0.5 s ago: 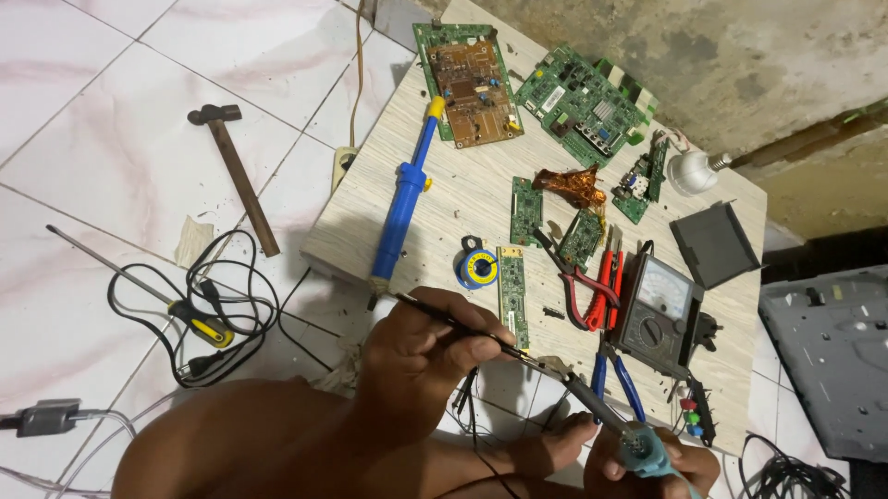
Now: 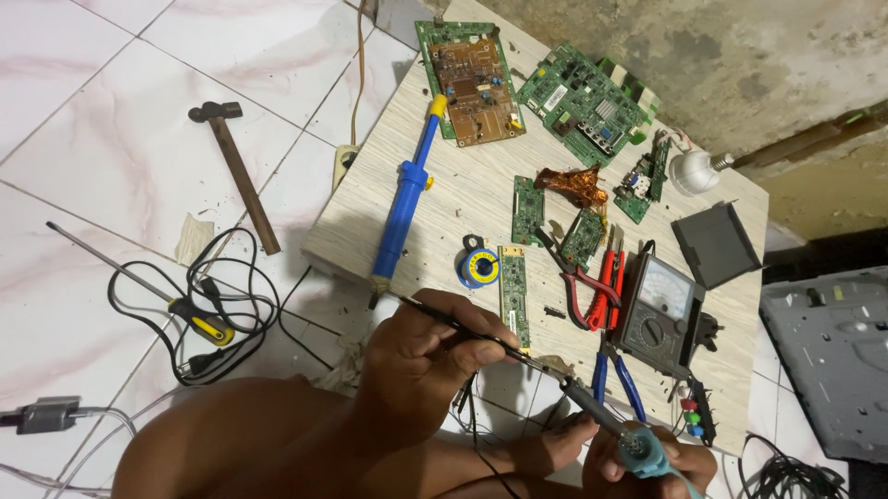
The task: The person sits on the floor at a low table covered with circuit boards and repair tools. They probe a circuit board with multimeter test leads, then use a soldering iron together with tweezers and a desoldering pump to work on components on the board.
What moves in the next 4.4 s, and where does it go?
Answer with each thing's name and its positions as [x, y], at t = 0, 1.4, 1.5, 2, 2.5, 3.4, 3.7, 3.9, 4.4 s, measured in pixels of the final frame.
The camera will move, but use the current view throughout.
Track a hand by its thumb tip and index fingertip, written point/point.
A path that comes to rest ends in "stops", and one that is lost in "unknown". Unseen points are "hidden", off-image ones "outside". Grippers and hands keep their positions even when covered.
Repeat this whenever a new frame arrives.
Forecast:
black tweezers: [466, 331] [468, 335] [469, 335] [469, 336] [465, 307] stops
soldering iron with teal handle: [622, 434] [621, 434] [621, 434] [622, 436] [623, 431] [598, 421] stops
left hand: [492, 354]/[482, 332] [493, 356]/[481, 336] [494, 357]/[482, 336] [494, 357]/[481, 337] [482, 324]/[472, 305] [473, 305]/[473, 303] stops
right hand: [680, 482]/[671, 462] [677, 478]/[669, 460] [678, 478]/[668, 459] [677, 478]/[666, 463] [675, 478]/[665, 458] [639, 474]/[643, 447] stops

